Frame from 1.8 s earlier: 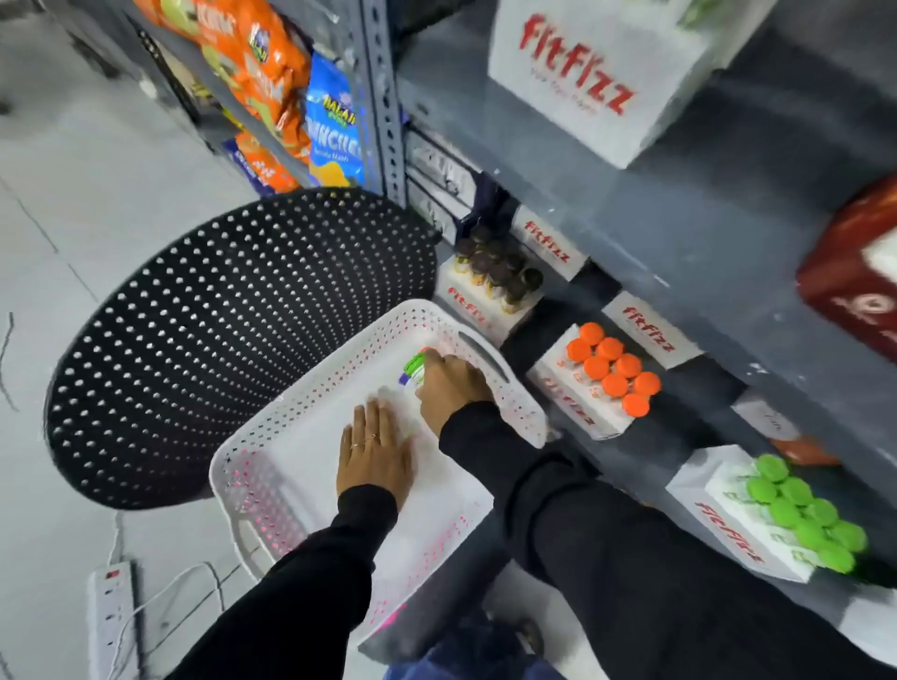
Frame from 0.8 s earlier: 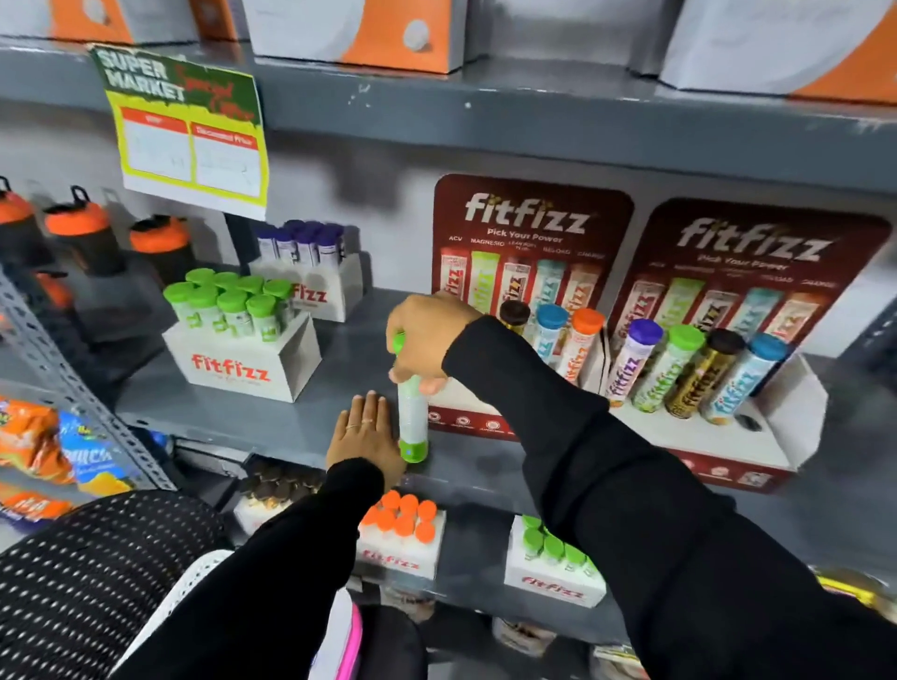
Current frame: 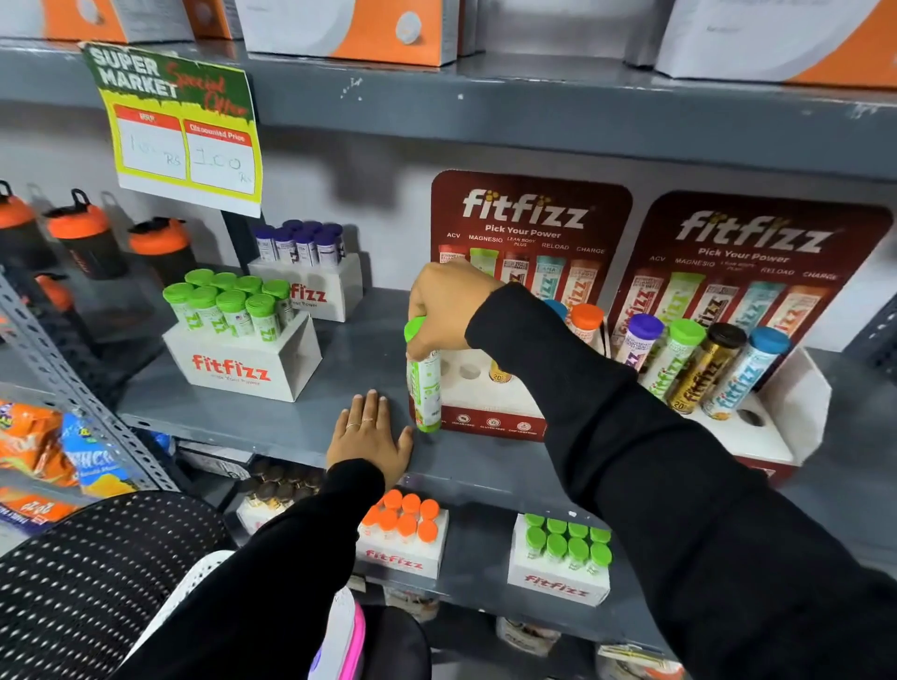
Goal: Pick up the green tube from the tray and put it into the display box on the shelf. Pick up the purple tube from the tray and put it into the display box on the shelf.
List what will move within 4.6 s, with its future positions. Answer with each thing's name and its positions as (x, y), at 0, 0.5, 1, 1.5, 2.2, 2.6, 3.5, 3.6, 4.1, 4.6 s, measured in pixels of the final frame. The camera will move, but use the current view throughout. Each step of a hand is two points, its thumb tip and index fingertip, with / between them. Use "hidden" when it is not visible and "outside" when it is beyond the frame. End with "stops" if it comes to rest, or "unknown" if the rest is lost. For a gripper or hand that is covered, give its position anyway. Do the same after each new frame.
green-capped tube: (423, 376) (435, 349) (472, 331) (473, 335) (475, 343) stops
purple-capped tube: (242, 637) (242, 637) (242, 637) (242, 637) (242, 637) (228, 639) (262, 588) (272, 536) (397, 357) (404, 352)
left hand: (408, 421)/(380, 390) (416, 420)/(395, 388) (418, 421)/(401, 386) (418, 422)/(401, 387) (248, 558)/(239, 541) outside (222, 636)/(206, 640) (250, 555)/(232, 539) (396, 407)/(381, 375) (407, 414)/(392, 382)
right hand: (412, 350)/(430, 337) (427, 295)/(428, 296) (465, 281)/(469, 259) (480, 293)/(477, 278) (262, 473)/(263, 486) (231, 618)/(234, 617) (217, 566)/(227, 559) (227, 514)/(245, 516) (360, 321)/(370, 305) (398, 322)/(396, 314)

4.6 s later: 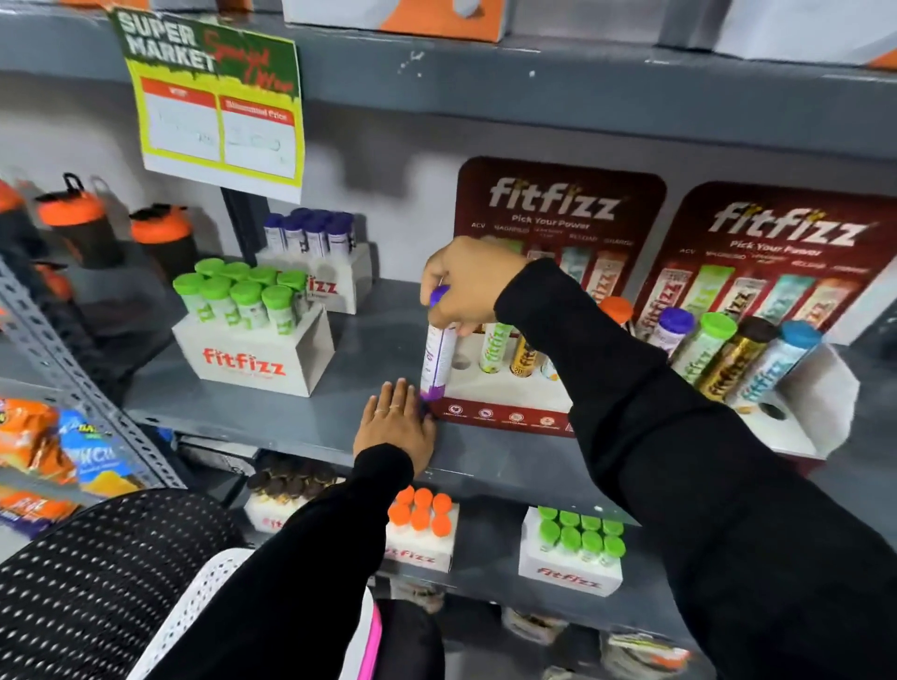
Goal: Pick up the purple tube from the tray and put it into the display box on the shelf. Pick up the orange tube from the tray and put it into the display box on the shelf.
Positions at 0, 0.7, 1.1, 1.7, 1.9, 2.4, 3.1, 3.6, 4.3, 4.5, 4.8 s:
purple-capped tube: (439, 346) (460, 319) (469, 314) (468, 322) stops
orange-capped tube: (304, 612) (304, 612) (304, 612) (304, 612) (304, 612) (304, 612) (293, 609) (294, 634) (449, 394) (472, 371) (465, 366)
left hand: (427, 408)/(409, 376) (433, 406)/(412, 376) (431, 405)/(410, 375) (432, 405)/(411, 375) (433, 404)/(411, 374) (370, 464)/(352, 439) outside outside (424, 413)/(394, 384) stops
right hand: (432, 315)/(427, 306) (468, 270)/(452, 253) (471, 262)/(453, 255) (472, 277)/(457, 270) (464, 283)/(450, 278) (367, 381)/(355, 380) (250, 608)/(250, 580) (219, 622)/(219, 598) (426, 349)/(452, 350) (472, 329)/(469, 325) (470, 323)/(471, 321)

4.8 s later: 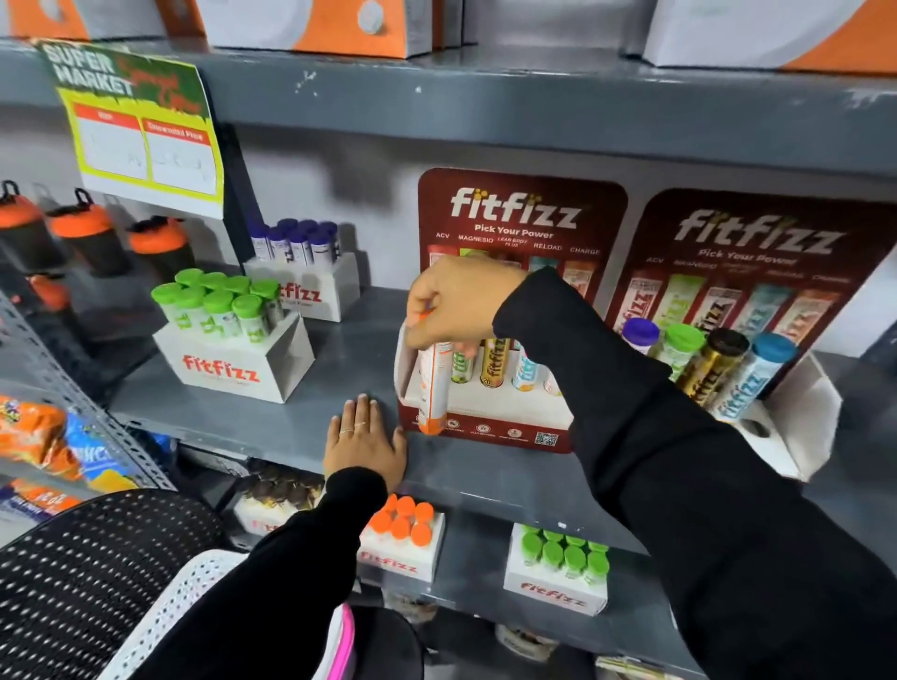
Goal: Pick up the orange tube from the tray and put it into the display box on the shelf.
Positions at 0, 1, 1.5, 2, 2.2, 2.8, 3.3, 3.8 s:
orange-capped tube: (433, 376) (478, 400) (684, 432) (845, 398) (832, 390) (839, 394) (839, 397) (818, 400)
left hand: (397, 421)/(369, 392) (394, 421)/(367, 395) (624, 567)/(596, 529) (661, 538)/(654, 528) (672, 537)/(647, 520) (672, 530)/(652, 525) (660, 547)/(655, 524) (670, 539)/(685, 506)
right hand: (409, 334)/(415, 333) (466, 357)/(454, 346) (659, 373)/(637, 345) (844, 346)/(838, 328) (859, 348)/(835, 336) (852, 339)/(840, 329) (861, 343)/(849, 334) (824, 365)/(803, 344)

